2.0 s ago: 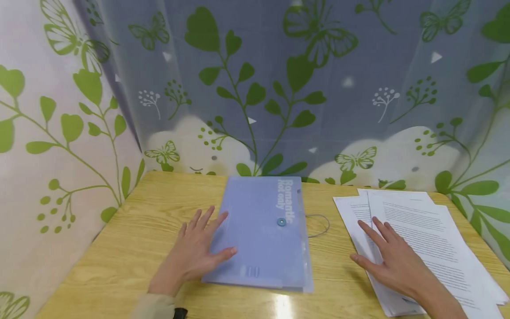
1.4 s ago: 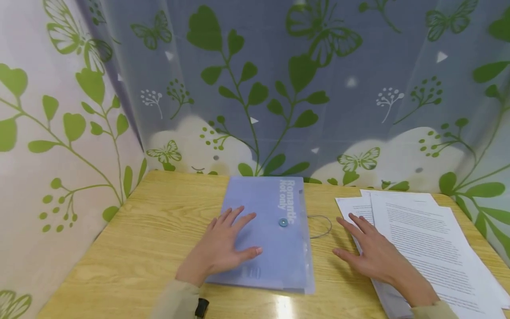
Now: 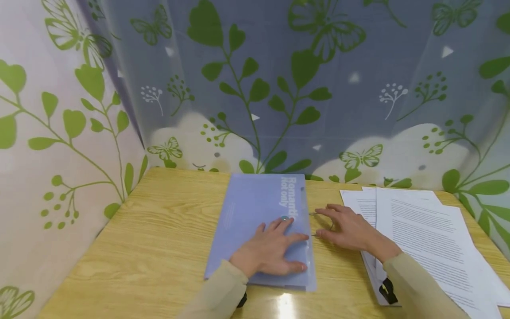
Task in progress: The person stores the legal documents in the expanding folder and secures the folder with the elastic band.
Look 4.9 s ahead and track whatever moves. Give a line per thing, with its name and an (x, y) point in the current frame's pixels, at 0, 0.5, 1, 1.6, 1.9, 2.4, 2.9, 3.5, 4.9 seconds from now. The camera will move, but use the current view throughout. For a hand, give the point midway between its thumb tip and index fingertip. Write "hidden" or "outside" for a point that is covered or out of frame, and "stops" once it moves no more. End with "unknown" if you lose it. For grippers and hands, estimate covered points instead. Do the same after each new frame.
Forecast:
left hand: (306, 245) (308, 252) (306, 248) (301, 236) (295, 229) (292, 218) (286, 213) (277, 208) (267, 200)
right hand: (313, 218) (304, 211) (303, 214) unknown

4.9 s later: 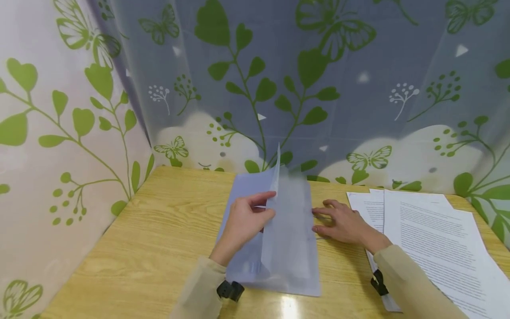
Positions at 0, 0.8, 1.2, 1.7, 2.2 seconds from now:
right hand: (310, 216) (317, 218) (339, 218) (367, 225) (391, 233)

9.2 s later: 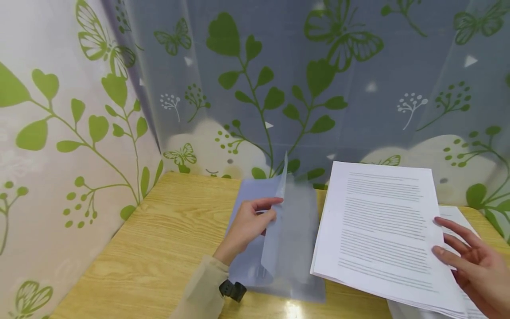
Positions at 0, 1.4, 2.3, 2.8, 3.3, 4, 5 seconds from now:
bundle of printed white documents: (384, 230) (351, 225) (335, 226) (329, 226) (323, 224) (315, 223) (305, 221)
right hand: (425, 229) (390, 220) (370, 215) (362, 213) (358, 210) (346, 207) (335, 205)

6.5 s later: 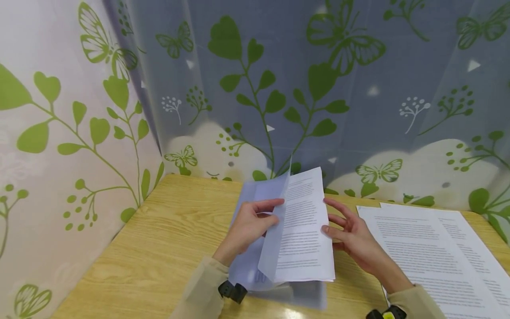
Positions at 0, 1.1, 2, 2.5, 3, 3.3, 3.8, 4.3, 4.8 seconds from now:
bundle of printed white documents: (298, 226) (295, 227) (291, 226) (290, 225) stops
right hand: (319, 210) (317, 210) (312, 211) (310, 212) (304, 211) (304, 211) (310, 213) (319, 217) (334, 224)

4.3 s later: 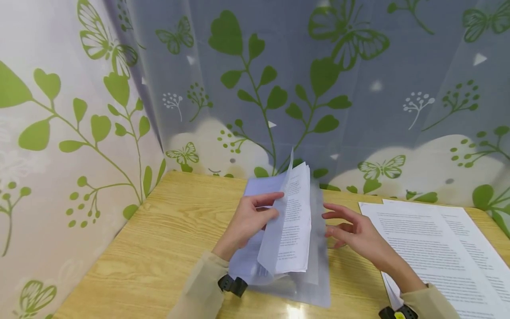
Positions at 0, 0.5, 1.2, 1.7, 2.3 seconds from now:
right hand: (321, 214) (336, 221) (366, 226) (390, 230) (413, 234)

